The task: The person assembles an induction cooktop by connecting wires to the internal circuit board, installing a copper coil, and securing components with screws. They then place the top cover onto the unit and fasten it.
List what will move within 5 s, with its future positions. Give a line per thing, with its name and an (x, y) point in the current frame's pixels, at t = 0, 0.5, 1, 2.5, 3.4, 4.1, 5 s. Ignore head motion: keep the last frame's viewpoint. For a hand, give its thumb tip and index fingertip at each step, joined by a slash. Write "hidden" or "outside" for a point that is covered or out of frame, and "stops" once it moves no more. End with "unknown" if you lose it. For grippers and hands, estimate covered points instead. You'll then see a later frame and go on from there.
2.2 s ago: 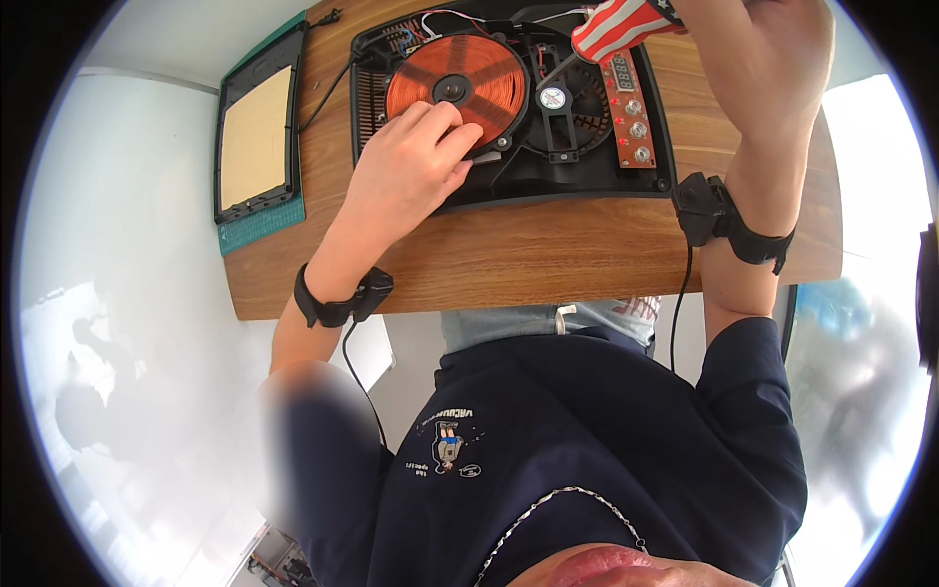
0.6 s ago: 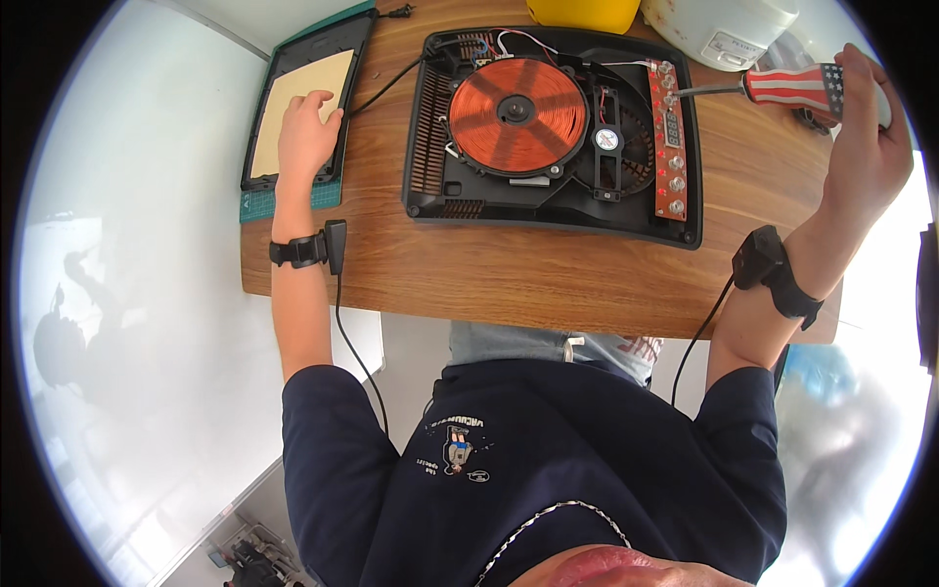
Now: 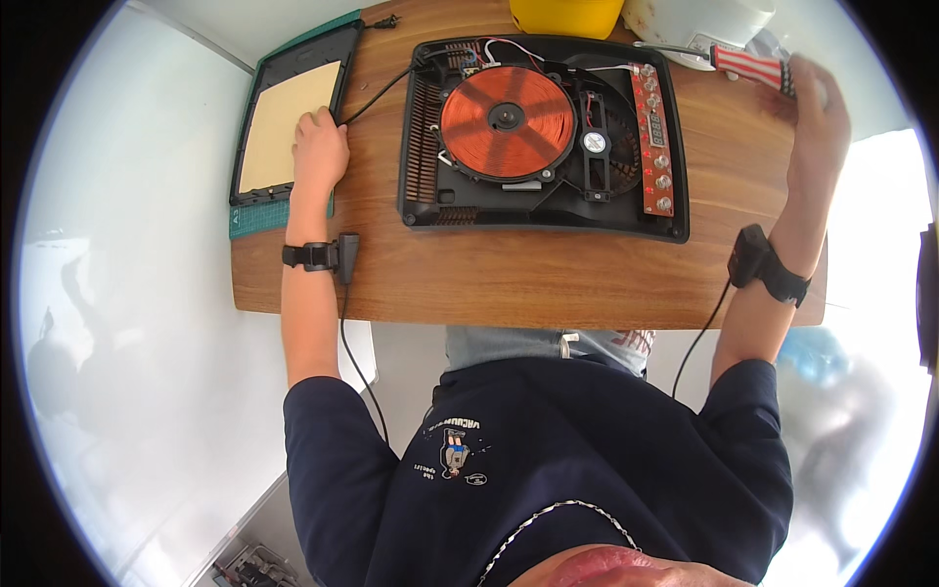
stars-and-stripes screwdriver: (738, 63) (728, 165) (719, 164) (717, 226) (717, 226) hidden hidden
black cooktop top cover with blue ring: (291, 117) (282, 125) (266, 124) (162, 142) (664, 12) (749, 79) (682, 100)
black power cord: (374, 98) (374, 98) (374, 98) (374, 98) (374, 98) (261, 120) (255, 117)
left hand: (343, 127)/(325, 111) (344, 124)/(331, 115) (308, 116)/(304, 103) (170, 104)/(157, 78) unknown
right hand: (792, 61)/(786, 62) (757, 180)/(753, 179) (726, 188)/(734, 166) (704, 78)/(709, 34) unknown

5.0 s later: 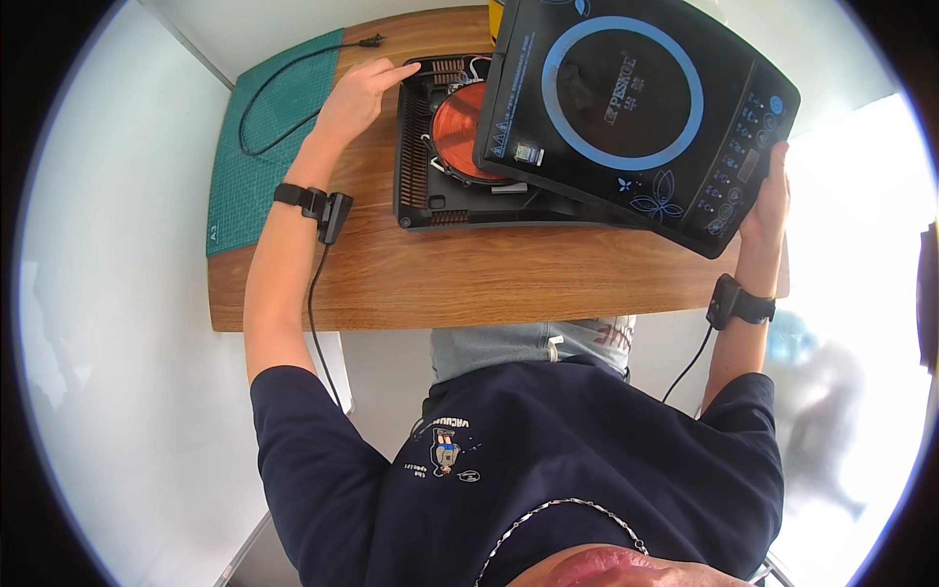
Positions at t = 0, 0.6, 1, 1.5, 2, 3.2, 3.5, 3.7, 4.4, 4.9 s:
black cooktop top cover with blue ring: (638, 110) (625, 111) (576, 130) (568, 120) (566, 117) (557, 136) (555, 127) (557, 125) (569, 150) hidden
black cooktop base with copper coil: (469, 154) (469, 154) (469, 154) (469, 154) (469, 154) hidden hidden hidden (588, 113) (556, 161)
black power cord: (242, 129) (244, 123) (234, 108) (225, 88) (253, 71) stops
left hand: (383, 84)/(417, 63) (384, 91)/(425, 68) (390, 78)/(429, 59) (409, 45)/(424, 20) (430, 47)/(430, 23) (428, 58)/(422, 88) (434, 62)/(434, 90) (432, 62)/(435, 83) (408, 99)/(419, 56) (410, 151)/(447, 133)
right hand: (779, 144)/(751, 130) (769, 136)/(740, 123) (720, 127)/(689, 128) (711, 115)/(680, 115) (699, 98)/(671, 104) (676, 140)/(656, 143) (674, 135)/(652, 139) (678, 142)/(656, 141) (691, 159)/(695, 127) (670, 183)/(655, 158)

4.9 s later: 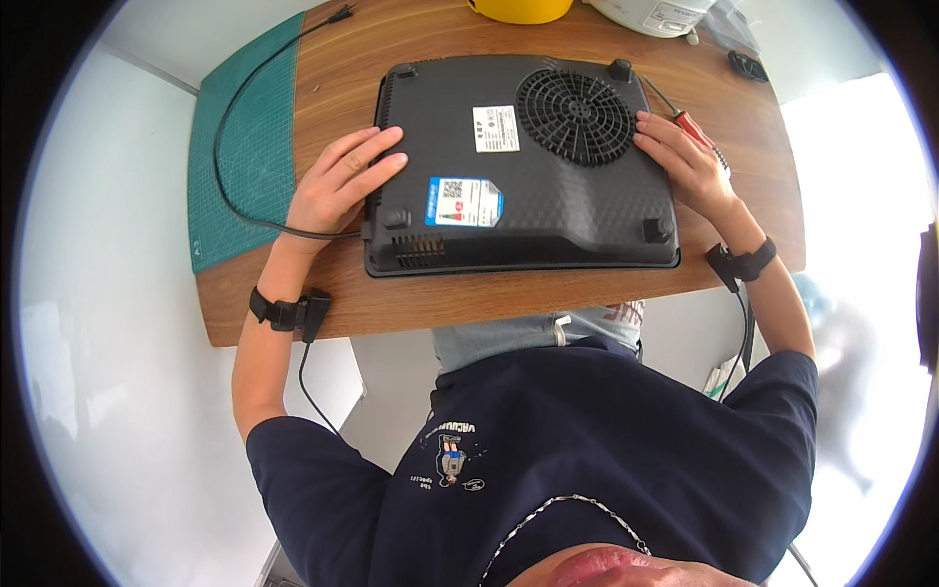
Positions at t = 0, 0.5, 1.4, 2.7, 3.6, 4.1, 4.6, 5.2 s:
stars-and-stripes screwdriver: (690, 128) (690, 128) (690, 128) (690, 128) (690, 128) (690, 128) (700, 170) (777, 175)
small screw: hidden hidden hidden hidden hidden hidden (385, 180) (651, 221)
left hand: (378, 175)/(407, 155) (371, 182)/(377, 125) (427, 177)/(399, 104) (440, 160)/(400, 98) (324, 97)/(317, 92) (311, 90)/(310, 89) (377, 180)/(377, 166) (637, 215)/(642, 207)
right hand: (661, 156)/(640, 134) (660, 163)/(635, 142) (660, 151)/(630, 134) (621, 151)/(627, 127) (633, 137)/(626, 116) (687, 128)/(683, 108) (703, 181)/(709, 153) (802, 203)/(815, 179)

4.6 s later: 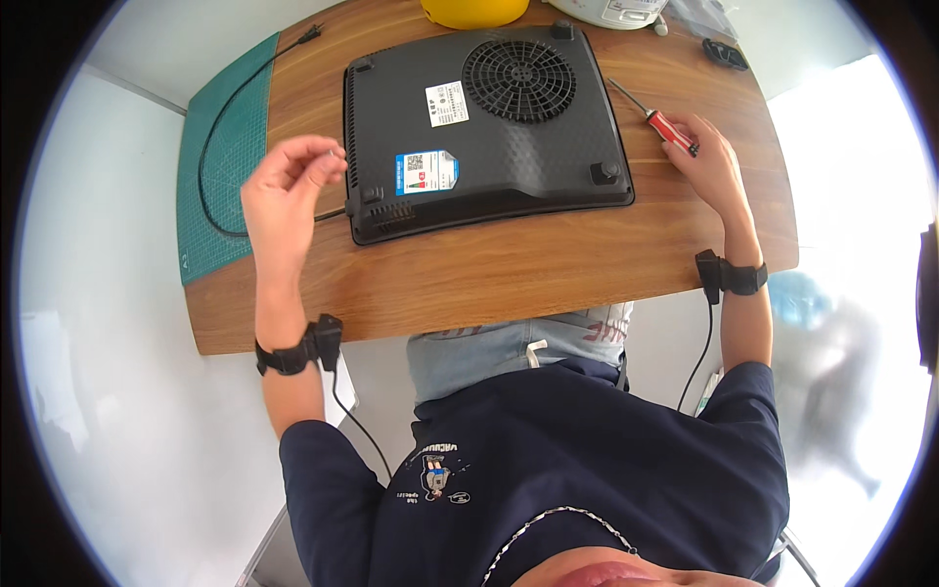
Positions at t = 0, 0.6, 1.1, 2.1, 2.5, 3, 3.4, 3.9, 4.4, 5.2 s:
stars-and-stripes screwdriver: (662, 126) (732, 95) (731, 163) (696, 158) (685, 155) (674, 151) (650, 130) (631, 121) (655, 153) (648, 150)
small screw: (340, 157) (615, 168) hidden hidden hidden hidden hidden hidden hidden hidden
left hand: (333, 157)/(333, 143) (598, 164)/(603, 156) (602, 179)/(603, 172) (606, 180)/(611, 176) (605, 182)/(617, 179) (608, 184)/(615, 180) (613, 188)/(621, 184) (618, 189)/(621, 182) (616, 190)/(616, 184) (617, 194)/(614, 190)
right hand: (669, 140)/(670, 113) (767, 122)/(775, 100) (752, 166)/(781, 134) (696, 175)/(722, 130) (691, 172)/(719, 128) (687, 175)/(707, 124) (685, 148)/(682, 90) (676, 130)/(677, 66) (695, 178)/(687, 94) (668, 166)/(694, 76)

